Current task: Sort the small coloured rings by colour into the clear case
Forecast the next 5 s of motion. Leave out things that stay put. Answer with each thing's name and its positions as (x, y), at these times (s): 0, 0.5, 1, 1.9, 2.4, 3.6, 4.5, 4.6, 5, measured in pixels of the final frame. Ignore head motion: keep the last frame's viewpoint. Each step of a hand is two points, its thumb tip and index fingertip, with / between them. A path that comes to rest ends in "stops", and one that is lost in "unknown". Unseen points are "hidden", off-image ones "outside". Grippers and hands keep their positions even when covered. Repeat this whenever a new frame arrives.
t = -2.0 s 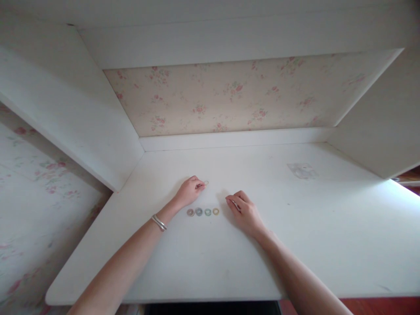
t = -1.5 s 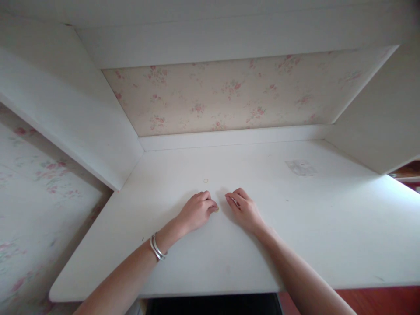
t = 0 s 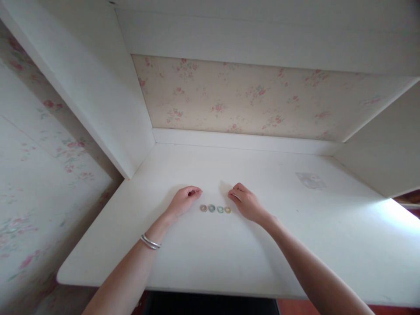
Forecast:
clear compartment case: (311, 181) (311, 181) (311, 181) (247, 182) (211, 182) (209, 183) (209, 187) stops
clear case lid: (311, 179) (311, 179) (311, 179) (246, 178) (211, 178) (249, 179) (255, 193) stops
small yellow ring: (223, 191) (228, 209) hidden hidden hidden hidden hidden hidden hidden
left hand: (202, 192)/(202, 193) (202, 192)/(203, 193) (202, 192)/(203, 193) (200, 190)/(201, 190) (215, 194)/(203, 171) (212, 191)/(203, 172) (210, 197)/(206, 178) (210, 197)/(208, 178) (204, 195)/(203, 181)
right hand: (232, 194)/(228, 198) (232, 211)/(228, 212) (274, 188)/(271, 187) (285, 172)/(293, 168) (212, 181)/(218, 170) (252, 176)/(248, 177) (268, 196)/(266, 201) (268, 197)/(266, 201) (266, 191)/(264, 193)

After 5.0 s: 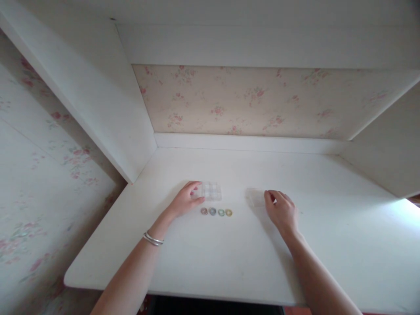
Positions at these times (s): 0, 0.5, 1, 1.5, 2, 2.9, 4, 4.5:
small pink ring: hidden hidden (207, 211) (205, 201) (209, 194) (205, 196) hidden hidden
left hand: (204, 199)/(203, 184) (205, 214)/(208, 212) (207, 213)/(210, 213) (205, 201)/(206, 201) (208, 193)/(210, 193) (199, 194)/(201, 196) (204, 215)/(206, 217) (206, 211)/(207, 212)
right hand: (268, 193)/(266, 196) (247, 191)/(244, 194) (244, 197)/(240, 200) (242, 198)/(239, 201) (241, 198)/(238, 202) (204, 214)/(204, 216) (219, 196)/(217, 196) (221, 199)/(218, 200)

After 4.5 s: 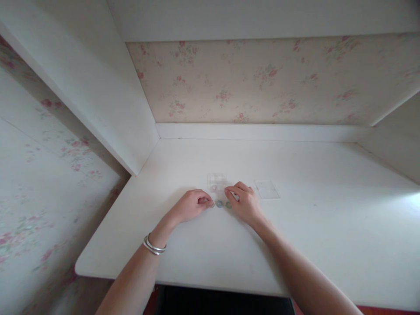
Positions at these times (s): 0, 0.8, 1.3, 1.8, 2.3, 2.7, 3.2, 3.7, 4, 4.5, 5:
small pink ring: hidden hidden hidden hidden (212, 206) (212, 206) (211, 207) (217, 195) (220, 189) hidden hidden
left hand: (213, 204)/(213, 205) (215, 186)/(216, 185) (207, 195)/(209, 196) (210, 206)/(213, 208) (212, 202)/(213, 205) (213, 191)/(214, 191) (209, 186)/(214, 182) (206, 188)/(211, 187) (208, 191)/(211, 189) (213, 197)/(216, 197) (220, 207)/(222, 207)
right hand: (228, 191)/(224, 192) (214, 206)/(211, 208) (216, 204)/(213, 205) (220, 187)/(217, 186) (227, 187)/(224, 188) (224, 194)/(221, 196) (213, 210)/(215, 213) (214, 207)/(214, 211) (224, 189)/(221, 190) (233, 181)/(229, 181) (232, 194)/(226, 189)

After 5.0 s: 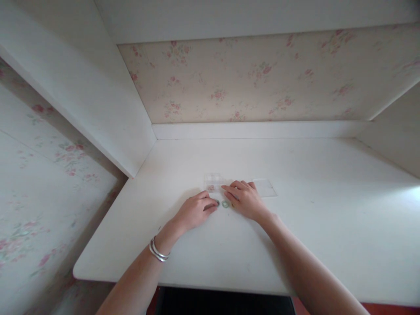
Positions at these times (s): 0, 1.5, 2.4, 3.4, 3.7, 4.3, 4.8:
small blue ring: (217, 203) (215, 196) (220, 179) hidden hidden hidden hidden
left hand: (216, 208)/(219, 207) (214, 197)/(215, 199) (211, 186)/(212, 186) (214, 207)/(217, 209) (214, 206)/(217, 207) (216, 206)/(217, 207) (213, 187)/(213, 190)
right hand: (228, 193)/(222, 189) (225, 201)/(222, 201) (222, 207)/(222, 211) (229, 179)/(226, 180) (231, 191)/(227, 193) (226, 202)/(223, 204) (221, 208)/(220, 211)

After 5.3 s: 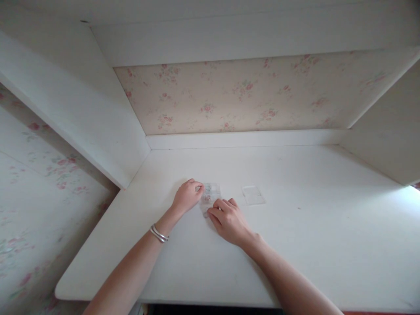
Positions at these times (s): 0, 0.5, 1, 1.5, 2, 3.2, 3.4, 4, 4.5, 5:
small blue ring: hidden hidden hidden hidden (201, 215) (207, 186) hidden hidden hidden hidden
small green ring: hidden hidden hidden hidden hidden hidden hidden (215, 213) (216, 214) (212, 205)
left hand: (203, 186)/(204, 188) (205, 219)/(207, 218) (202, 217)/(204, 221) (204, 218)/(205, 220) (204, 190)/(203, 192) (197, 199)/(200, 201) (196, 200)/(200, 202) (214, 217)/(216, 218) (215, 218)/(216, 220) (211, 205)/(212, 207)
right hand: (212, 213)/(211, 216) (214, 195)/(211, 196) (213, 186)/(211, 188) (220, 202)/(217, 204) (205, 220)/(202, 219) (209, 186)/(207, 188) (211, 186)/(210, 188) (227, 201)/(225, 202) (226, 207)/(222, 207) (220, 217)/(217, 216)

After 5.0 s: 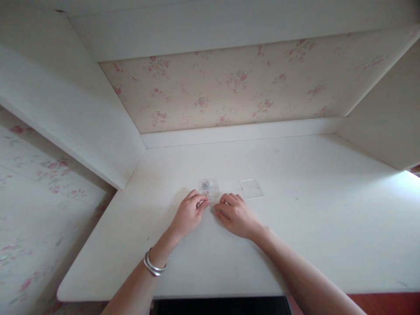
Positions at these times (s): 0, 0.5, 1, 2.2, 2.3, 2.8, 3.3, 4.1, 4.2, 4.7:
small green ring: (209, 200) (215, 190) (211, 191) hidden hidden hidden hidden hidden hidden hidden
small yellow ring: hidden hidden hidden hidden hidden (223, 206) (221, 207) (218, 188) (215, 182) hidden
left hand: (208, 201)/(210, 203) (214, 188)/(215, 190) (206, 202)/(208, 203) (209, 206)/(211, 209) (210, 201)/(212, 203) (207, 192)/(208, 193) (209, 204)/(211, 206) (220, 215)/(225, 211) stops
right hand: (218, 212)/(216, 211) (216, 213)/(217, 218) (216, 213)/(215, 216) (226, 193)/(223, 193) (227, 195)/(223, 195) (228, 206)/(224, 208) (225, 210)/(222, 212) (222, 189)/(218, 190) (218, 184)/(215, 183) (224, 191)/(221, 192)

